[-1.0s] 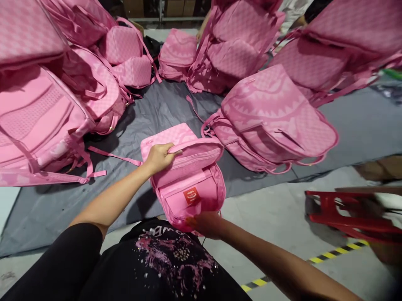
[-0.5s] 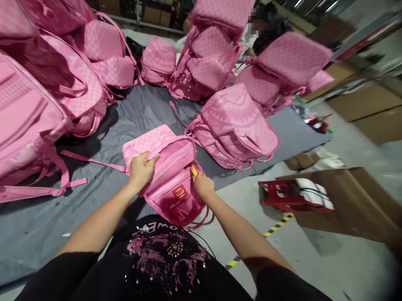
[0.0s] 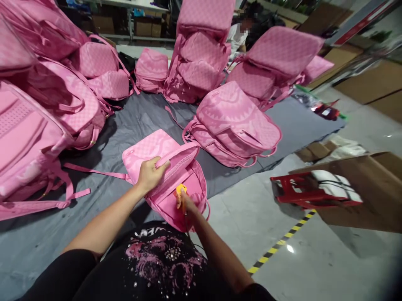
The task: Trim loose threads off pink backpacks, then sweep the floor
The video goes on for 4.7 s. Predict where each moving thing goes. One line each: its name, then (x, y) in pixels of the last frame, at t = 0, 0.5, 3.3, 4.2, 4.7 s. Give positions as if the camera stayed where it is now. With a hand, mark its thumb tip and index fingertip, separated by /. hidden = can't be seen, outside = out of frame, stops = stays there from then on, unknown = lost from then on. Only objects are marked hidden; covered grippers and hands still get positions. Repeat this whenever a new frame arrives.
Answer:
pink shark-print backpack: (166, 177) (177, 171) (184, 183) (188, 181) (190, 180)
yellow air gun with hose: (181, 192) (181, 190) (220, 206) (221, 195) (232, 202)
left hand: (167, 161)/(158, 170) (171, 154)/(160, 162) (196, 193)/(187, 188) unknown
right hand: (181, 187)/(177, 198) (179, 188)/(176, 197) (220, 211)/(215, 209) (216, 201)/(215, 202) (224, 207)/(224, 208)

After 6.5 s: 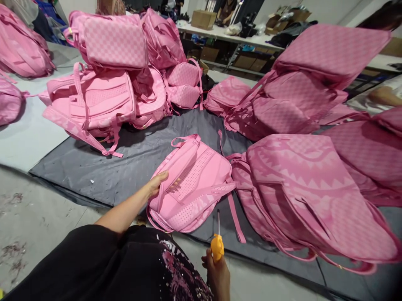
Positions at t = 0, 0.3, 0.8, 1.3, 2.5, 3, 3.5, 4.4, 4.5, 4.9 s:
yellow air gun with hose: (217, 247) (213, 249) (192, 219) (190, 213) (197, 211) (196, 211) (198, 209) (200, 205) (204, 206) (200, 203)
left hand: (169, 172)/(176, 172) (170, 172)/(177, 173) (174, 174)/(181, 178) (178, 176)/(182, 183) stops
right hand: (208, 248)/(208, 250) (202, 247)/(203, 250) (185, 219)/(190, 214) (184, 213)/(188, 217) (189, 211)/(191, 214) (192, 210)/(193, 213) unknown

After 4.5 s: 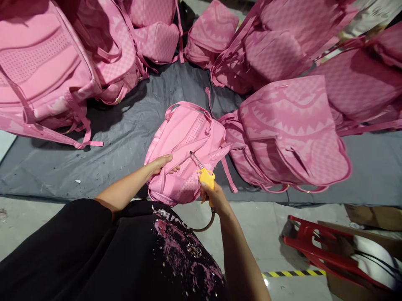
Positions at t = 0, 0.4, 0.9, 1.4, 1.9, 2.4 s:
yellow air gun with hose: (207, 179) (203, 178) (203, 178) (204, 178) (208, 176) (201, 199)
right hand: (199, 181)/(201, 189) (198, 180)/(202, 189) (199, 180)/(203, 188) (199, 180)/(204, 187) (200, 180)/(204, 188) (196, 203)/(194, 200)

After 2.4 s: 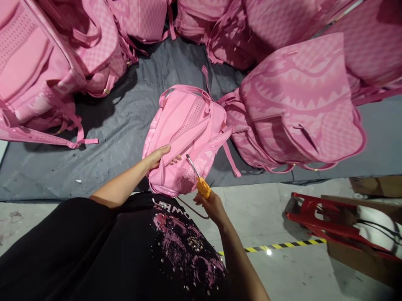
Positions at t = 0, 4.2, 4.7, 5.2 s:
pink shark-print backpack: (185, 140) (378, 68) stops
pink shark-print backpack: (28, 59) outside (114, 144) (175, 155)
yellow air gun with hose: (203, 188) hidden (196, 154) (240, 184)
left hand: (172, 145)/(179, 148) (42, 109)/(26, 92) (150, 150)/(147, 135) (162, 149)/(153, 133)

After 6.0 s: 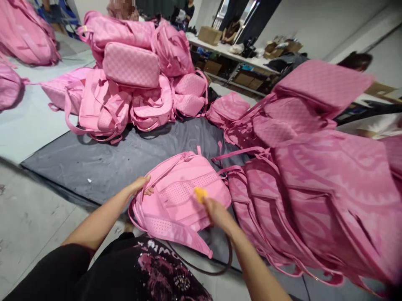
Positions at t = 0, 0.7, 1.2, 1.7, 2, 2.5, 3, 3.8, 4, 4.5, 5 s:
pink shark-print backpack: (181, 196) (181, 197) (181, 191) (185, 193) stops
yellow air gun with hose: (219, 219) (211, 200) (253, 229) (242, 246) (247, 236) (215, 236) (219, 219) (238, 210) (236, 219) (225, 220) (224, 218)
left hand: (150, 176)/(153, 187) (166, 201)/(170, 189) (168, 247)/(182, 229) (176, 202)/(174, 202) (185, 216)/(186, 201) (173, 199)/(175, 206) (173, 199)/(175, 208) (196, 194)/(193, 191) (194, 195)/(191, 192) (193, 199)/(190, 195) (193, 198)/(190, 195)

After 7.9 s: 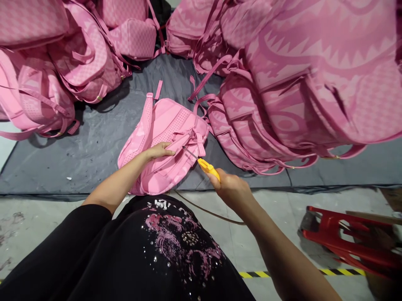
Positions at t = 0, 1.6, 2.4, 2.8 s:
yellow air gun with hose: (209, 169) (214, 177) (203, 171) (202, 173)
left hand: (178, 155)/(176, 152) (174, 151)/(174, 154) stops
right hand: (207, 174)/(216, 178) (216, 182)/(222, 184) (201, 175)/(205, 189) (200, 176)/(200, 189)

